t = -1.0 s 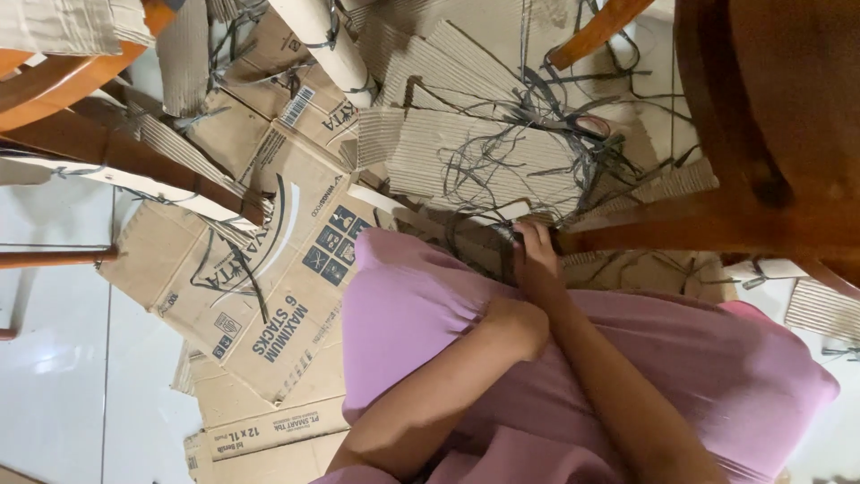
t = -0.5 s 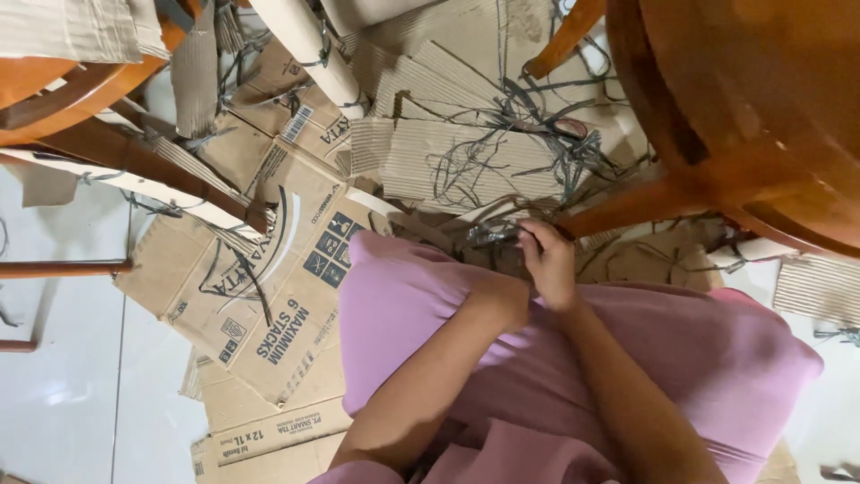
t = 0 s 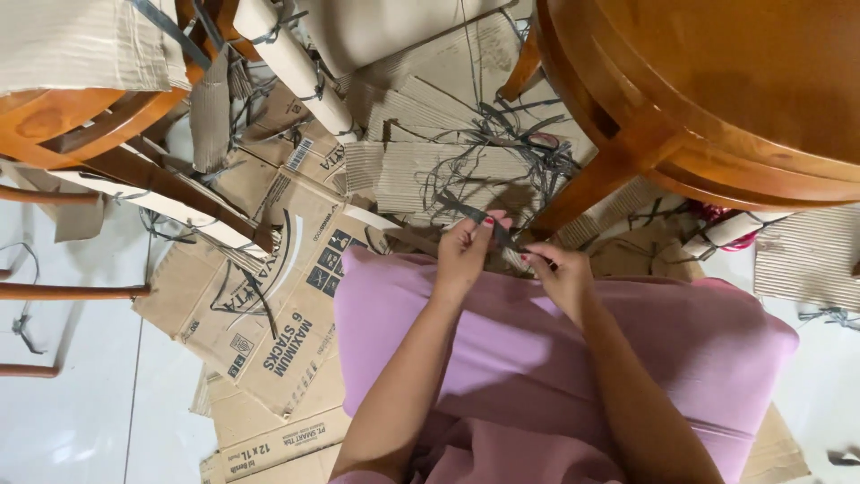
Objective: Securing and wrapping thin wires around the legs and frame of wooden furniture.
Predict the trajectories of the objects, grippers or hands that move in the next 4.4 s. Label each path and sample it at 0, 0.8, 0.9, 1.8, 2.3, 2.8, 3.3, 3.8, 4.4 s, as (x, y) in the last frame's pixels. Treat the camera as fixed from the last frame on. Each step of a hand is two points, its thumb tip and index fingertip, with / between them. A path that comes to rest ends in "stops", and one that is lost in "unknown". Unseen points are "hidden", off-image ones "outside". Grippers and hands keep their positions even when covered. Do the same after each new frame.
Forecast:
black plastic tie strip: (489, 225) (517, 266) (518, 263) (513, 260) (475, 240) hidden hidden hidden hidden
thin black string: (454, 175) (454, 175) (454, 175) (454, 175) (454, 175) (427, 187) (432, 191) (431, 191) (443, 196)
left hand: (498, 215)/(511, 214) (495, 282)/(498, 275) (489, 276)/(495, 268) (475, 283)/(483, 274) (459, 258)/(456, 245) (466, 253)/(463, 245) (473, 254)/(467, 244) (470, 249)/(463, 250) (469, 245)/(475, 243)
right hand: (530, 256)/(527, 247) (536, 276)/(531, 268) (534, 281)/(539, 255) (515, 274)/(524, 279) (475, 246)/(468, 242) (431, 179)/(428, 170) (425, 182)/(428, 164) (419, 186)/(420, 181) (448, 184)/(441, 179)

